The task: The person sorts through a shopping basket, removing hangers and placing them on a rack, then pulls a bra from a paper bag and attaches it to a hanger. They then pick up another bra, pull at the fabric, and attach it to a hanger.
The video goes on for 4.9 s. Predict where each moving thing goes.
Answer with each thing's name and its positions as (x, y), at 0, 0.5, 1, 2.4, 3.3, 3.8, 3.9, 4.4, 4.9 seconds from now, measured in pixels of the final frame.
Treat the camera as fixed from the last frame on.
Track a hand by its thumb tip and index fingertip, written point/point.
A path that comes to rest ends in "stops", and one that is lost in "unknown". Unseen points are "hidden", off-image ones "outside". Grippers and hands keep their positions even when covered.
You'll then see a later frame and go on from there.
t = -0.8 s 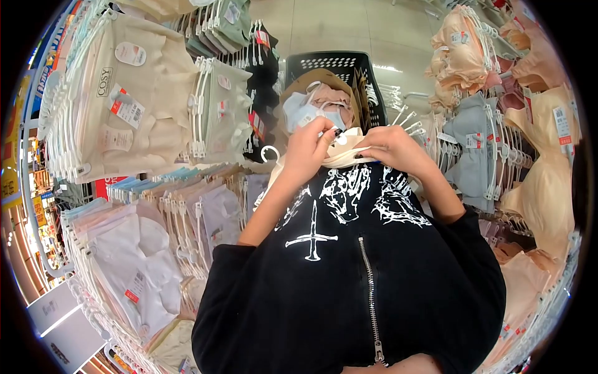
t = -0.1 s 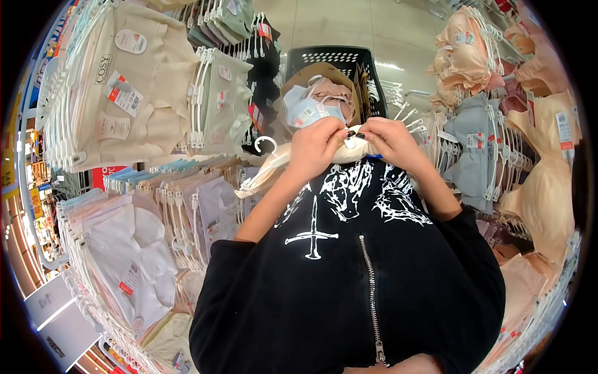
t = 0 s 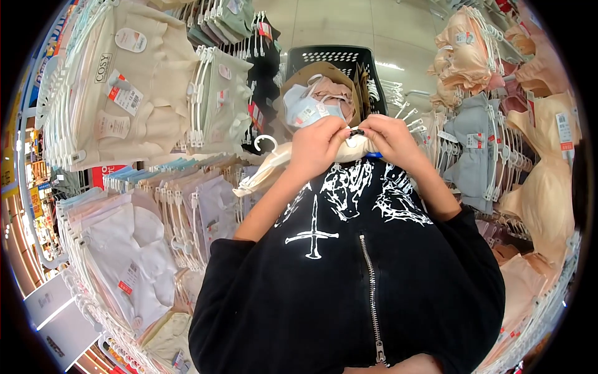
cream bra with white hanger: (332, 150) (335, 144) (334, 144) (332, 117) (308, 88) (337, 111) (336, 112) (334, 111) (360, 125)
left hand: (347, 132)/(341, 130) (328, 119)/(326, 118) (328, 118)/(325, 118) (274, 93)/(269, 80) (271, 79)/(269, 73) (294, 77)/(295, 67) (286, 70)/(286, 63) (279, 70)/(272, 53) (306, 104)/(301, 84)
right hand: (366, 131)/(364, 129) (366, 127)/(359, 124) (361, 125)/(357, 121) (377, 104)/(370, 97) (418, 87)/(425, 70) (325, 72)/(316, 61) (324, 68)/(316, 62) (316, 70)/(309, 58) (320, 87)/(328, 70)

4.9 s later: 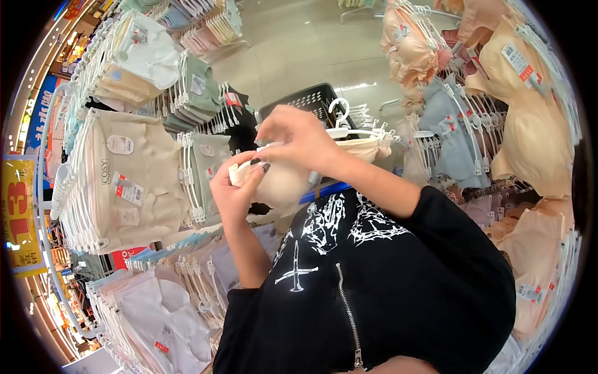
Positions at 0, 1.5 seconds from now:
left hand: (260, 169)/(252, 154) (256, 163)/(243, 139)
right hand: (262, 154)/(264, 138) (380, 155)/(383, 144)

